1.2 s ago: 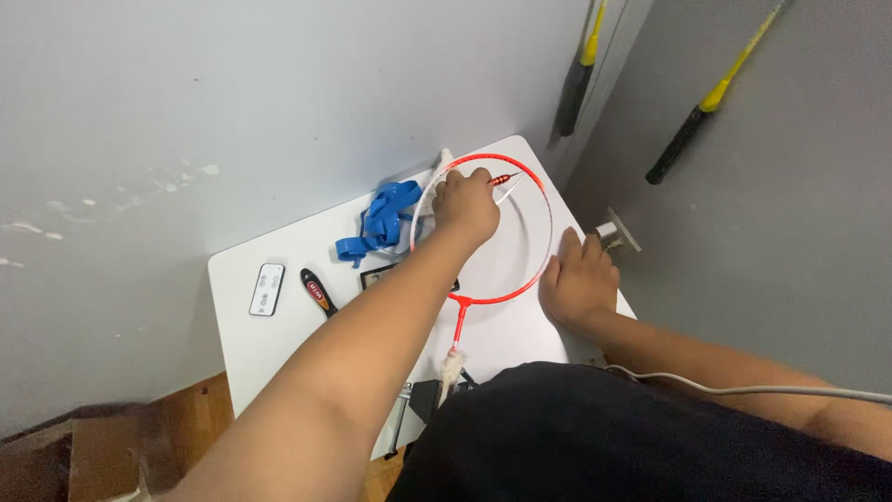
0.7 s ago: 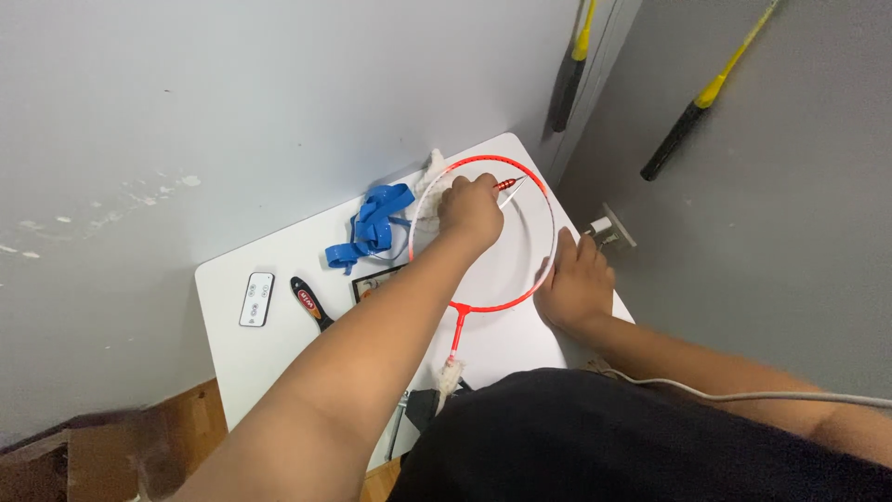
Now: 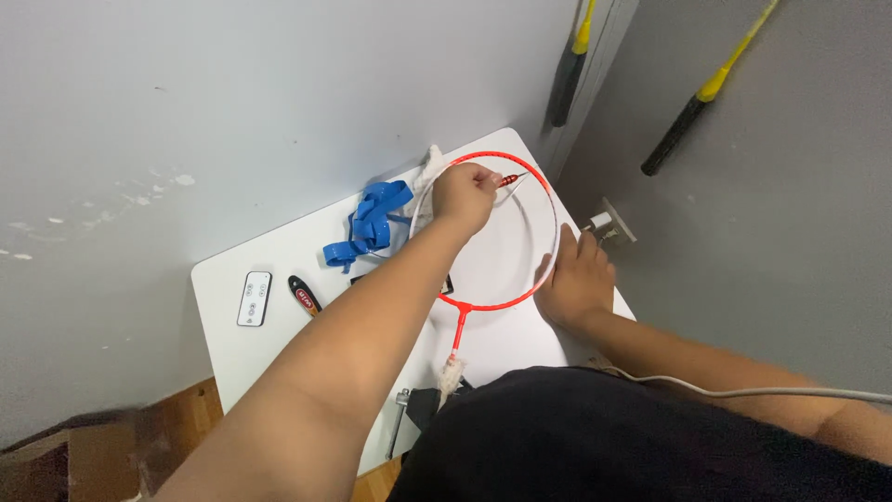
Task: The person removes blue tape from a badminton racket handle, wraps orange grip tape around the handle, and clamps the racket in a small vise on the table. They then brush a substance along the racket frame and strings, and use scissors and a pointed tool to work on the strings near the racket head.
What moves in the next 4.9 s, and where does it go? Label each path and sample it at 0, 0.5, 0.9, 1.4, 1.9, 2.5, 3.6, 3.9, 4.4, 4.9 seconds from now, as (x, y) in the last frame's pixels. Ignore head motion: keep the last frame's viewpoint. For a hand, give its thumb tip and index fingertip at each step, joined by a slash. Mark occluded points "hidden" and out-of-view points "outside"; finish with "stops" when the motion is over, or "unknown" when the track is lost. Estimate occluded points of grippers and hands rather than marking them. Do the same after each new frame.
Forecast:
red-handled pointed awl: (505, 181) (510, 180) (513, 179) (517, 182) (513, 181) (486, 205) (333, 292) (340, 292) (333, 299) (341, 309)
left hand: (500, 184)/(495, 182) (505, 176)/(502, 178) (514, 181)/(504, 177) (519, 177)/(504, 169) (506, 165)/(500, 179) (504, 222)/(487, 200) (347, 284)/(355, 299) (361, 295)/(355, 296) (351, 306)/(337, 302) (356, 324)/(341, 313)

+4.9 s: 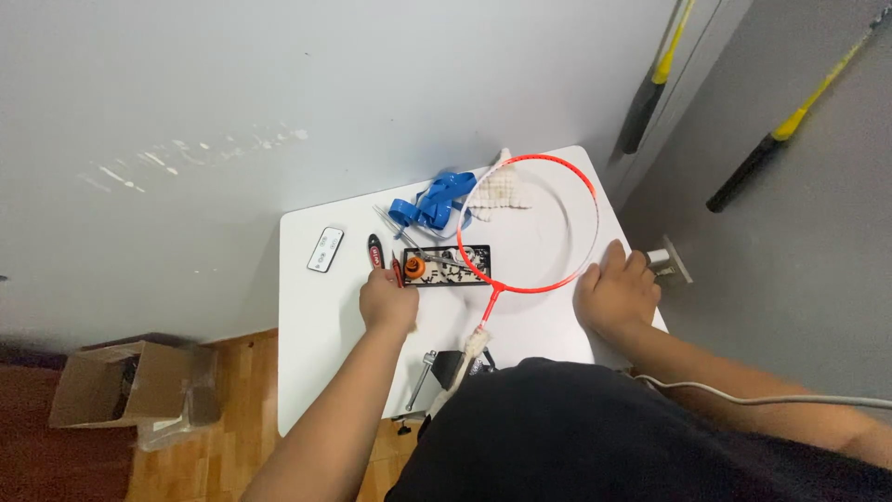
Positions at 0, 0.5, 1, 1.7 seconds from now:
left hand: (407, 290)/(395, 278) (408, 300)/(393, 285) (422, 331)/(408, 329) (424, 336)/(412, 344)

